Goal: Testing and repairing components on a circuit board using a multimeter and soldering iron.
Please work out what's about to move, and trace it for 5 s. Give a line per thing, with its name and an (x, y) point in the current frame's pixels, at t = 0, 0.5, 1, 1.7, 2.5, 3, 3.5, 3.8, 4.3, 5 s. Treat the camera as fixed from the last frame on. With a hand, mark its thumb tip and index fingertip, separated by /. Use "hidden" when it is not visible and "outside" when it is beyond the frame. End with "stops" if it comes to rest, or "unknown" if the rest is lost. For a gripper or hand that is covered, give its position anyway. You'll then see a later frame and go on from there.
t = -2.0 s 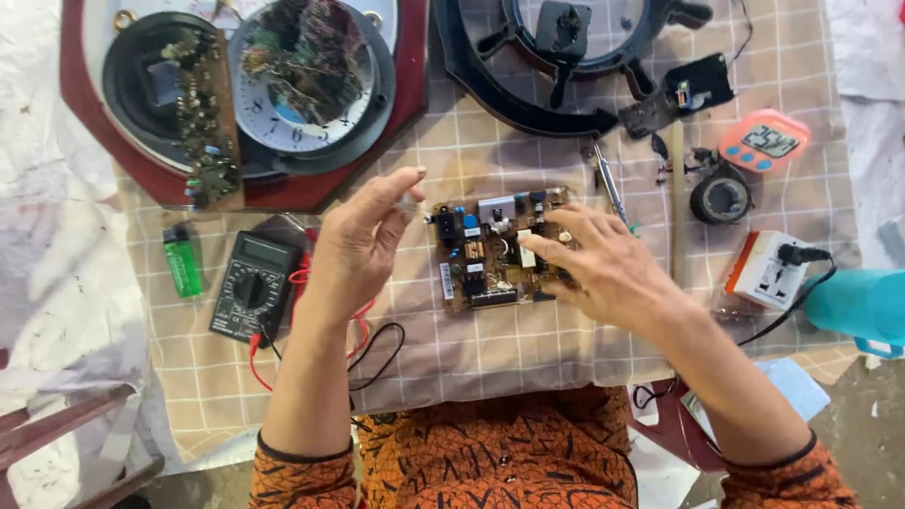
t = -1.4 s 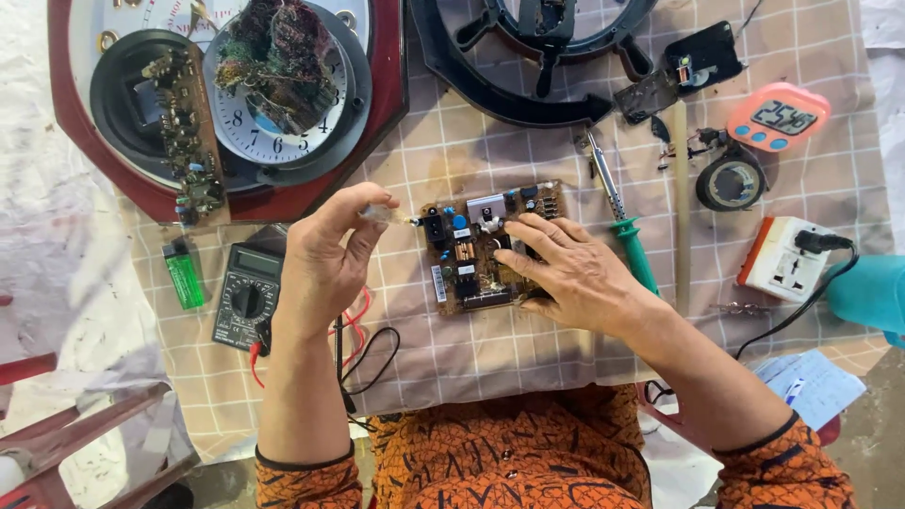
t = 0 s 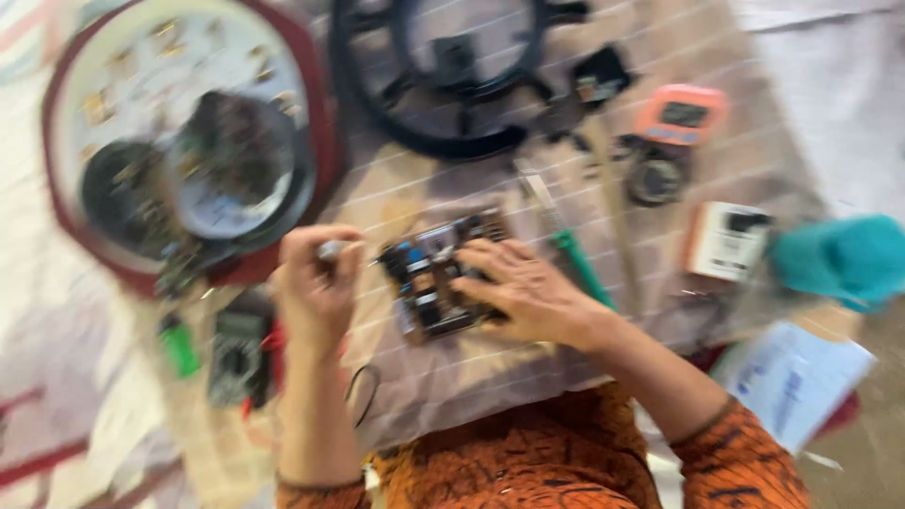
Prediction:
clear and yellow tester screwdriver: (334, 252) (331, 250) (320, 254) (313, 269) (317, 248) (327, 255) (323, 260) (324, 256) (363, 256) (368, 263)
left hand: (358, 243)/(344, 236) (360, 244)/(337, 243) (292, 253)/(324, 213) (348, 242)/(321, 264) (297, 265)/(327, 216) (346, 258)/(328, 220) (350, 250)/(330, 224) (348, 253)/(337, 240) (370, 268)/(373, 248) (364, 266)/(372, 265)
right hand: (482, 331)/(458, 289) (479, 327)/(449, 285) (481, 329)/(453, 279) (498, 316)/(483, 285) stops

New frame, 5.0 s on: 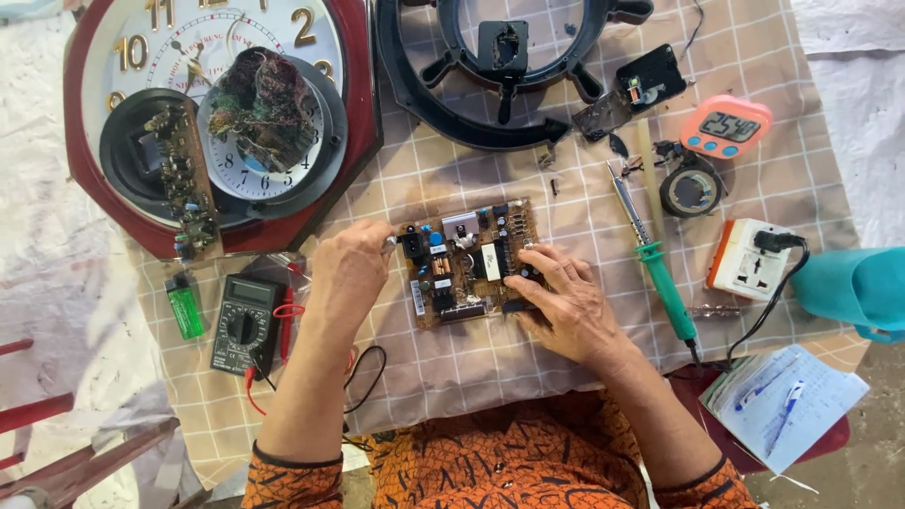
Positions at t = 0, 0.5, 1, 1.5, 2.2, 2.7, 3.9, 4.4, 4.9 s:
clear and yellow tester screwdriver: (389, 243) (391, 242) (377, 243) (361, 254) (590, 248) (507, 259) (493, 281) (492, 261) (460, 265)
brown power supply circuit board: (471, 263) (471, 262) (471, 261) (475, 268) (468, 267) (468, 272) (463, 276) (463, 276) (490, 276)
left hand: (385, 246)/(393, 246) (391, 248)/(385, 247) (376, 253)/(375, 246) (386, 257)/(371, 227) (455, 295)/(414, 223) (451, 305)/(413, 230) (496, 286)/(496, 262) (486, 275)/(496, 271) (474, 275)/(471, 246)
right hand: (518, 310)/(509, 281) (516, 310)/(509, 281) (515, 310)/(508, 281) (532, 319)/(516, 297) (569, 255)/(577, 238) (498, 262)/(499, 258) (476, 286)/(477, 252) (477, 258)/(464, 238) (544, 221)/(540, 205)

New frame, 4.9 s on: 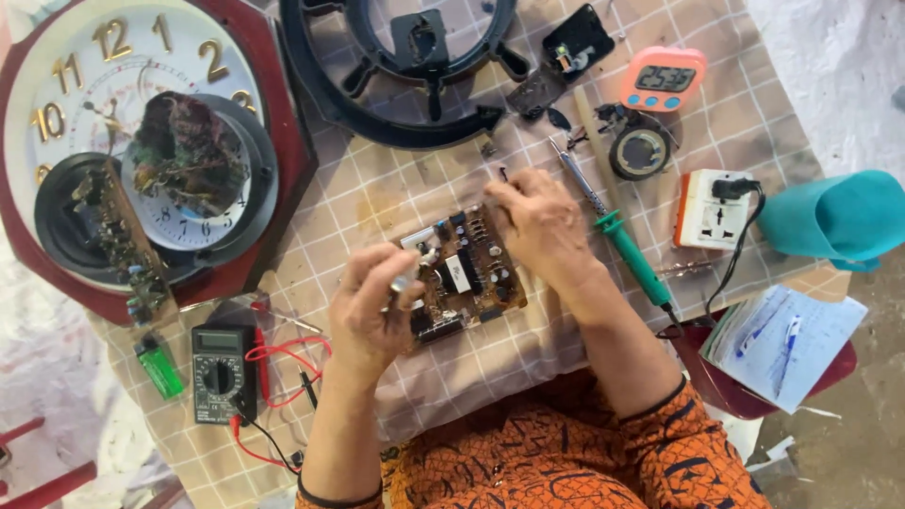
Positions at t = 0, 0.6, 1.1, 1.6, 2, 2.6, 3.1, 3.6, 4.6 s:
clear and yellow tester screwdriver: (407, 276) (403, 265) (413, 256) (414, 257) (410, 262) (409, 259) (404, 263) (398, 260) (409, 251)
left hand: (423, 283)/(416, 254) (406, 271)/(388, 248) (411, 269)/(409, 250) (412, 268)/(411, 257) (417, 271)/(410, 263) (404, 268)/(404, 259) (400, 269)/(394, 257) (401, 265)/(396, 250) (407, 267)/(399, 256)
right hand: (496, 210)/(489, 194) (494, 214)/(480, 206) (486, 240)/(476, 199) (484, 241)/(474, 206) (484, 244)/(480, 205) (489, 239)/(479, 200) (515, 231)/(501, 189) (513, 317)/(508, 287) (537, 359)/(525, 317)

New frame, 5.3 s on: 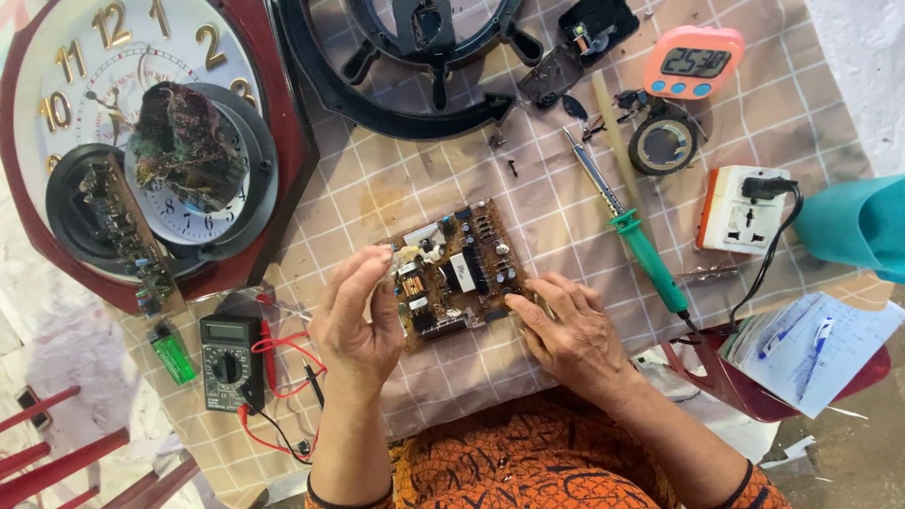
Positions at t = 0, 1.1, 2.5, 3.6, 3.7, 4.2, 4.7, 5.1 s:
clear and yellow tester screwdriver: (399, 259) (464, 261) (493, 256) (484, 277) (486, 282) (465, 288) (441, 267) (482, 262)
brown power supply circuit board: (457, 273) (447, 278) (443, 275) (454, 309) (454, 317) (438, 337) (412, 320) (433, 288)
left hand: (391, 275)/(391, 260) (460, 267)/(456, 247) (488, 261)/(495, 248) (479, 277)/(478, 263) (479, 276)/(484, 265) (473, 286)/(465, 278) (458, 272)/(439, 248) (481, 268)/(485, 257)
right hand: (521, 322)/(506, 297) (520, 322)/(506, 300) (517, 323)/(506, 300) (526, 331)/(512, 311) (527, 335)/(512, 313) (526, 339)/(510, 321) (521, 330)/(502, 315) (531, 323)/(515, 304)

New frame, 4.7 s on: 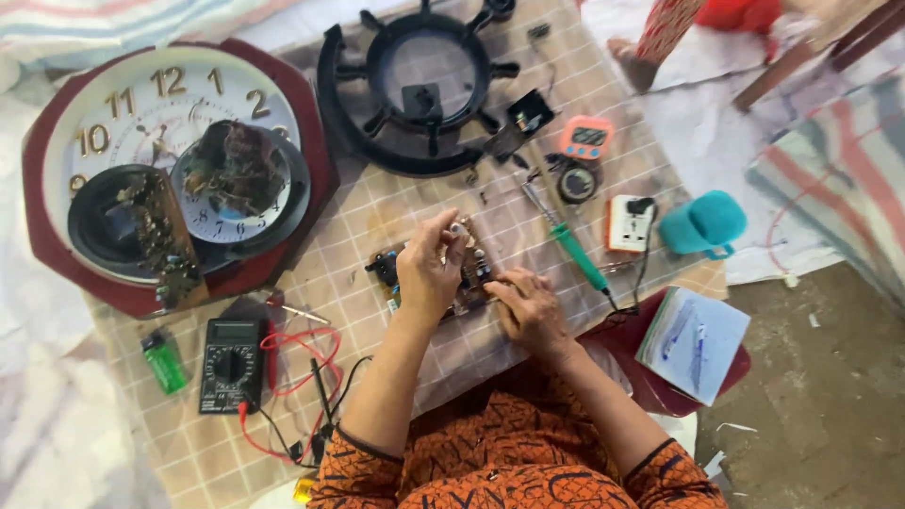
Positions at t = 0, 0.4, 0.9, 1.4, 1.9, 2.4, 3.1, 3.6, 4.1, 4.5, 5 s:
clear and yellow tester screwdriver: (454, 230) (481, 226) (477, 215) (477, 206) (479, 209) (481, 215) (482, 209) (414, 231) (345, 269) (337, 259) (370, 287)
left hand: (464, 235)/(454, 215) (480, 232)/(484, 221) (478, 225)/(476, 215) (476, 219)/(484, 206) (486, 221)/(481, 206) (495, 228)/(491, 220) (483, 221)/(489, 205) (398, 238)/(398, 221) (340, 281)/(330, 273) (332, 271)/(322, 263) (365, 299)/(360, 289)

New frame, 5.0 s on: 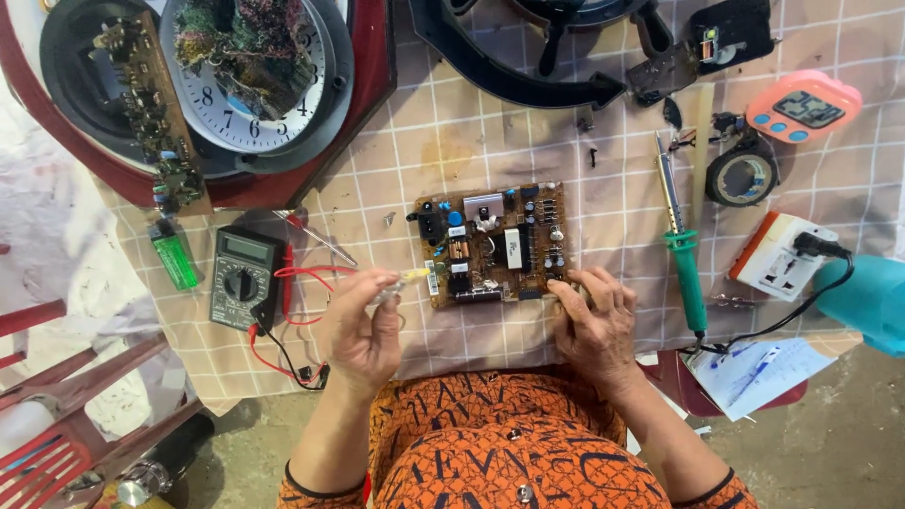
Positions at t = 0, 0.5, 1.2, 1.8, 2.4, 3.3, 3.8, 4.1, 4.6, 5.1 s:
clear and yellow tester screwdriver: (402, 281) (453, 257) (471, 252) (486, 252) (483, 251) (479, 255) (483, 248) stops
left hand: (392, 294)/(388, 283) (445, 279)/(437, 275) (469, 291)/(475, 284) (492, 292)/(505, 295) (481, 295)/(491, 287) (480, 301)/(486, 298) (478, 291)/(485, 290) (479, 290)/(489, 291) (472, 284)/(480, 281) (483, 278)/(484, 274)

